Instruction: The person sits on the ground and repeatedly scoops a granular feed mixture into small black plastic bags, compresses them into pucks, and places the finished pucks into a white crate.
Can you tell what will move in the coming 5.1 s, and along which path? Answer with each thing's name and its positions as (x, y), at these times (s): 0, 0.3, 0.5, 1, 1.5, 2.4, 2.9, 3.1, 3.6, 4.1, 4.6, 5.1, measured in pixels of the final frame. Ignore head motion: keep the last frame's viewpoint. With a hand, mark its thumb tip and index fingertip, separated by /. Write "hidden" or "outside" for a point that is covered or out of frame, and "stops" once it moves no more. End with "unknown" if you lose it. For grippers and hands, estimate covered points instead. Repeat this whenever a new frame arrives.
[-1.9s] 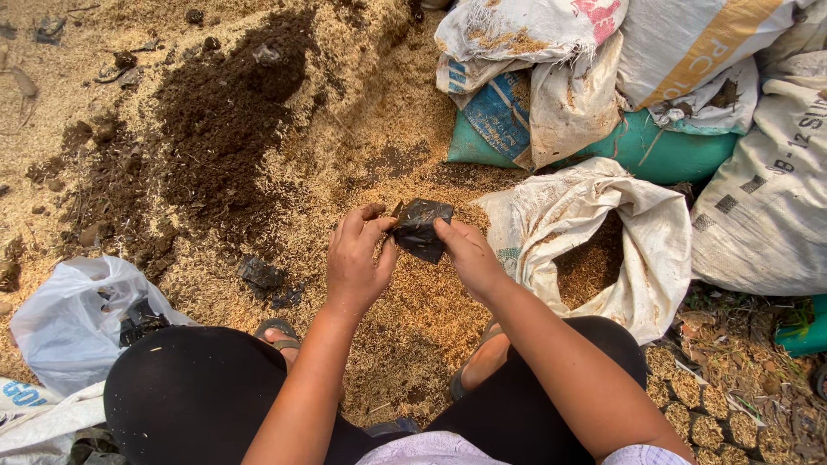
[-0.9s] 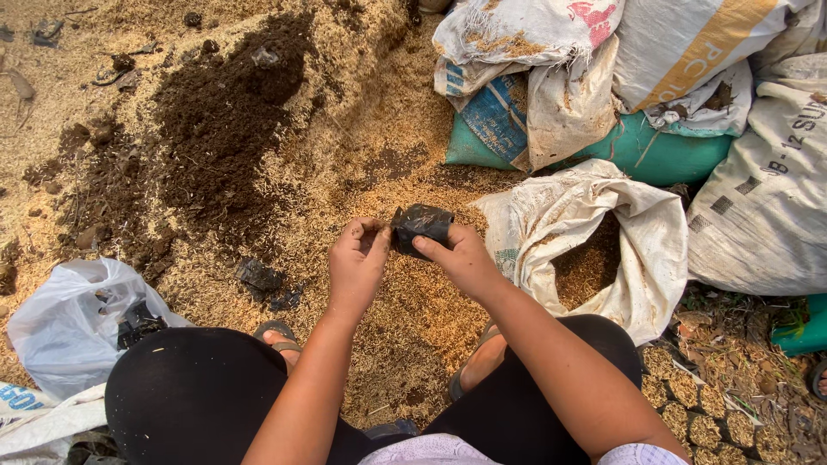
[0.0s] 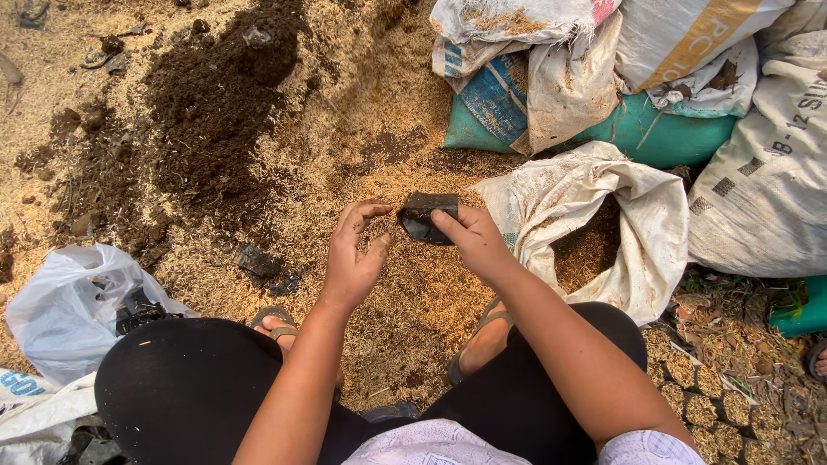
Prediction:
small black plastic bag: (426, 217) (412, 224) (411, 217) (376, 287) (383, 288) (384, 283) (384, 282) (369, 265) (375, 270) (382, 281) (376, 277) (384, 286)
left hand: (389, 235)/(386, 213) (387, 240)/(380, 221) (381, 230)/(383, 222) (362, 283)/(357, 276) (380, 281)/(375, 275) (372, 298)/(374, 278) (377, 293)/(372, 270) (360, 278)/(353, 257) (365, 279)/(359, 260) (377, 292)/(371, 275) (374, 281)/(362, 268) (377, 284)/(367, 274)
right hand: (435, 220)/(421, 219) (410, 242)/(404, 241) (405, 253)/(409, 242) (379, 300)/(376, 299) (427, 237)/(443, 214) (387, 273)/(401, 267) (393, 270)/(401, 269) (408, 254)/(415, 245) (401, 294)/(396, 282) (386, 260)/(394, 265) (388, 284)/(386, 284) (464, 286)/(478, 287)

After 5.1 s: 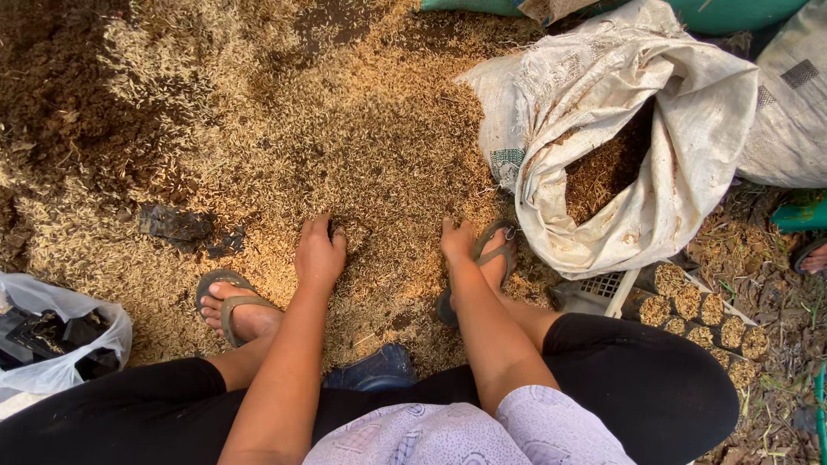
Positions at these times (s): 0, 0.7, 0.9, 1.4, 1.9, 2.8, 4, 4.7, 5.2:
small black plastic bag: (348, 234) (349, 233) (351, 227) (352, 228) (351, 225) (352, 231) (323, 219) (346, 238) (353, 238)
left hand: (338, 233)/(324, 217) (338, 229)/(320, 216) (341, 222)/(337, 207) (333, 233)/(333, 217) (341, 226)/(336, 211) (342, 225)/(335, 214) (301, 210)/(297, 208) (332, 236)/(320, 217) (334, 235)/(328, 221)
right hand: (446, 215)/(463, 213) (429, 200)/(452, 183) (422, 188)/(443, 172) (365, 237)/(369, 220) (359, 243)/(357, 230) (430, 185)/(440, 178) (368, 183)/(368, 165) (405, 215)/(419, 203) (385, 225)/(396, 202)

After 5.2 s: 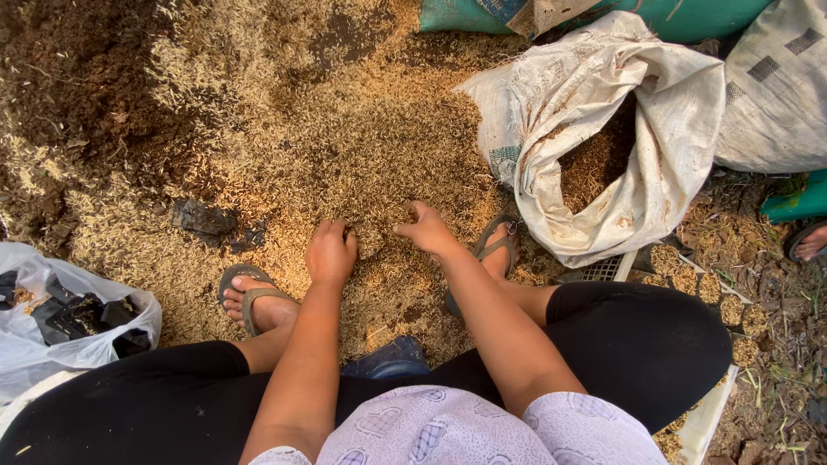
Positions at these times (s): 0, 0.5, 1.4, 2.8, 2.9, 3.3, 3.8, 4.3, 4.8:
small black plastic bag: (367, 239) (365, 241) (363, 231) (368, 236) (366, 241) (367, 237) (362, 238) (356, 252) (361, 249)
left hand: (349, 236)/(343, 224) (350, 237)/(353, 226) (351, 238)/(339, 224) (358, 231)/(351, 223) (353, 239)/(334, 227) (354, 237)/(338, 238) (348, 251)/(338, 257) (348, 250)/(336, 248) (351, 249)/(343, 234)
right hand: (396, 227)/(405, 206) (370, 253)/(372, 250) (369, 239)/(383, 222) (375, 240)/(377, 226) (375, 240)/(386, 224) (388, 235)/(400, 220) (391, 217)/(395, 218) (360, 252)/(362, 245) (363, 247)/(380, 240)

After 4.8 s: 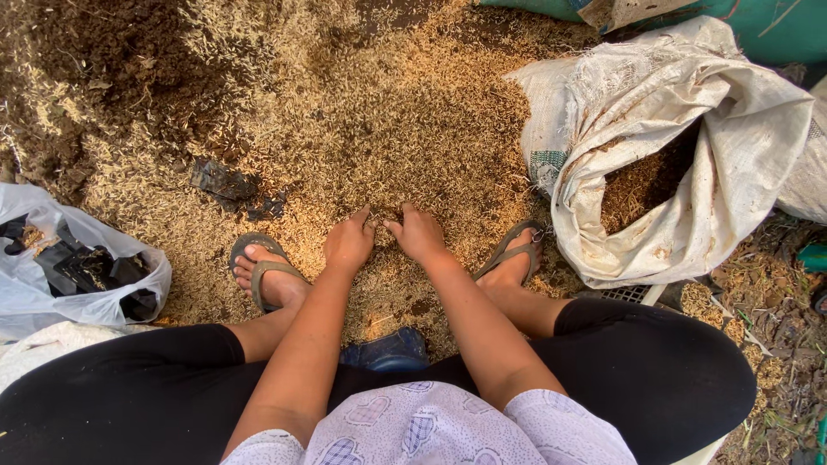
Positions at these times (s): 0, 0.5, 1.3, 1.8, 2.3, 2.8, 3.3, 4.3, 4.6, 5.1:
small black plastic bag: (382, 226) (428, 210) outside (671, 443) (674, 419) (673, 420) hidden hidden hidden hidden
small black plastic bag: (225, 181) (225, 181) (225, 181) (225, 181) (225, 181) (225, 181) (225, 181) (239, 184) (313, 156) (414, 228)
left hand: (372, 225)/(366, 208) (368, 206)/(361, 207) (356, 234)/(345, 205) (356, 238)/(345, 208) (349, 240)/(337, 215) (345, 242)/(332, 217) (363, 241)/(345, 246) (224, 191)/(201, 190) (293, 174)/(267, 150) (384, 245)/(374, 208)
right hand: (384, 225)/(403, 220) (443, 203)/(448, 201) outside (679, 455)/(675, 454) (683, 425)/(680, 426) (692, 427)/(677, 425) (823, 427)/(815, 434) (562, 268)/(572, 245) (494, 269)/(499, 243) (477, 266)/(470, 248)

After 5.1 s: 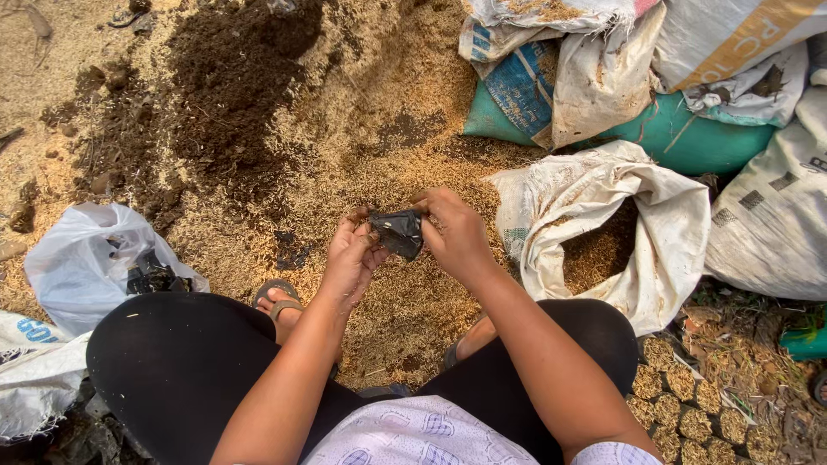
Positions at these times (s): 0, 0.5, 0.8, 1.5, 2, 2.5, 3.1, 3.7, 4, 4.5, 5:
small black plastic bag: (397, 232) (441, 216) (466, 214) (449, 170) (437, 183) (413, 184) (406, 175) (413, 180) (414, 178) (409, 185) (421, 185)
left hand: (374, 230)/(370, 212) (409, 236)/(409, 184) (431, 243)/(445, 182) (425, 188)/(423, 180) (413, 196)/(412, 182) (396, 195)/(393, 176) (379, 191)/(375, 177) (378, 184)/(380, 172) (382, 189)/(382, 173) (371, 189)/(371, 179) (396, 205)/(390, 173)
right hand: (422, 223)/(417, 210) (473, 188)/(469, 188) (494, 189)/(490, 194) (492, 164)/(499, 149) (448, 190)/(457, 187) (418, 215)/(427, 199) (411, 205)/(409, 194) (404, 205)/(400, 188) (404, 200)/(400, 187) (429, 215)/(413, 200) (442, 189)/(428, 195)

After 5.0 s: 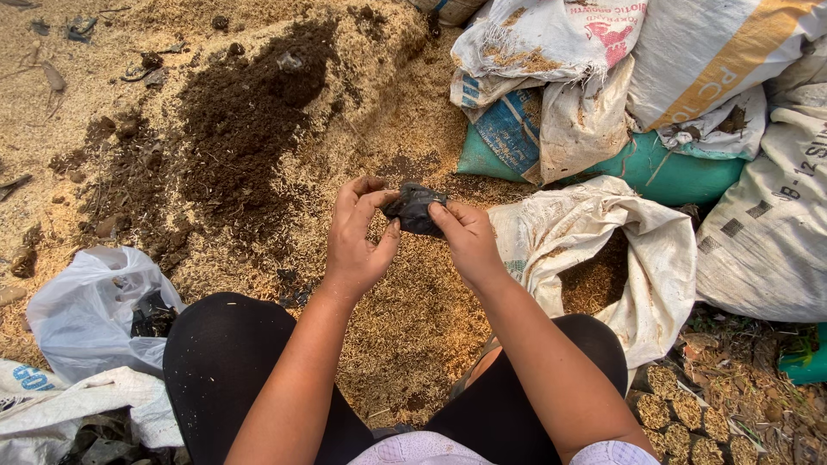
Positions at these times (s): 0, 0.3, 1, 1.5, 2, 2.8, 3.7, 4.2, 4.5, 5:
small black plastic bag: (417, 208) (414, 208) (414, 208) (428, 202) (416, 207) (396, 265) (398, 298) (388, 245) (296, 205) (302, 213)
left hand: (396, 226)/(390, 196) (391, 220)/(387, 200) (384, 220)/(378, 205) (394, 218)/(388, 212) (387, 216)/(382, 205) (375, 234)/(370, 224) (394, 318)/(391, 313) (370, 246)/(374, 235) (284, 201)/(288, 192) (288, 208)/(292, 193)
right hand: (437, 211)/(424, 217) (422, 224)/(419, 230) (409, 220)/(399, 216) (412, 216)/(411, 207) (402, 225)/(399, 215) (398, 279)/(398, 268) (470, 278)/(474, 280) (449, 260)/(451, 263) (360, 310)/(354, 300) (396, 269)/(389, 253)

